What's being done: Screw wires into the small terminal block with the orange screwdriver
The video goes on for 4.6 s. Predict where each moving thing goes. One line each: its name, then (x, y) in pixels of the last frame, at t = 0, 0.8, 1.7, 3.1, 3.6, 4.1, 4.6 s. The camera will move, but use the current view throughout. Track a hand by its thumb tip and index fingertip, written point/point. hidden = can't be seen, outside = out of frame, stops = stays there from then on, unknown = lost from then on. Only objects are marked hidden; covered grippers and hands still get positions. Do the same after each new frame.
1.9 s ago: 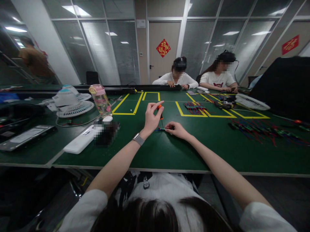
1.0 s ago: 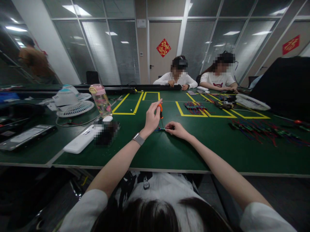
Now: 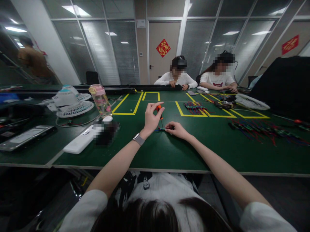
left hand: (163, 108)/(163, 102) (162, 107)/(162, 103) (162, 108)/(162, 103) (159, 106)/(161, 101) (157, 106)/(161, 100) stops

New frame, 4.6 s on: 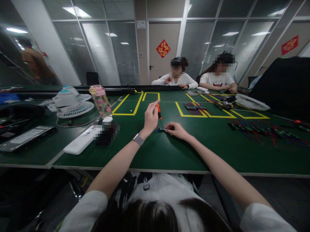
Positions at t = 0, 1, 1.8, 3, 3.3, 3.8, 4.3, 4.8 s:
left hand: (157, 106)/(161, 100) (161, 107)/(162, 103) (157, 107)/(161, 100) (165, 113)/(169, 103) (168, 114)/(169, 106) (169, 115)/(169, 109) (163, 108)/(164, 103) (164, 112)/(166, 104)

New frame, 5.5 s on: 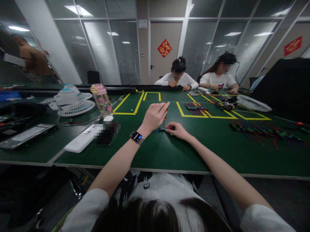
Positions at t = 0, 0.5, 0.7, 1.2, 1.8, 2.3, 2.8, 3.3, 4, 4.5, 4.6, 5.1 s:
left hand: (166, 113)/(169, 104) (168, 113)/(169, 104) (167, 112)/(169, 104) (166, 112)/(170, 103) (166, 112)/(169, 103) (167, 113)/(168, 104) (167, 113)/(167, 105) (166, 112)/(167, 105) (165, 111)/(167, 104) (165, 111)/(166, 105) (164, 110)/(165, 105) (160, 107)/(164, 102)

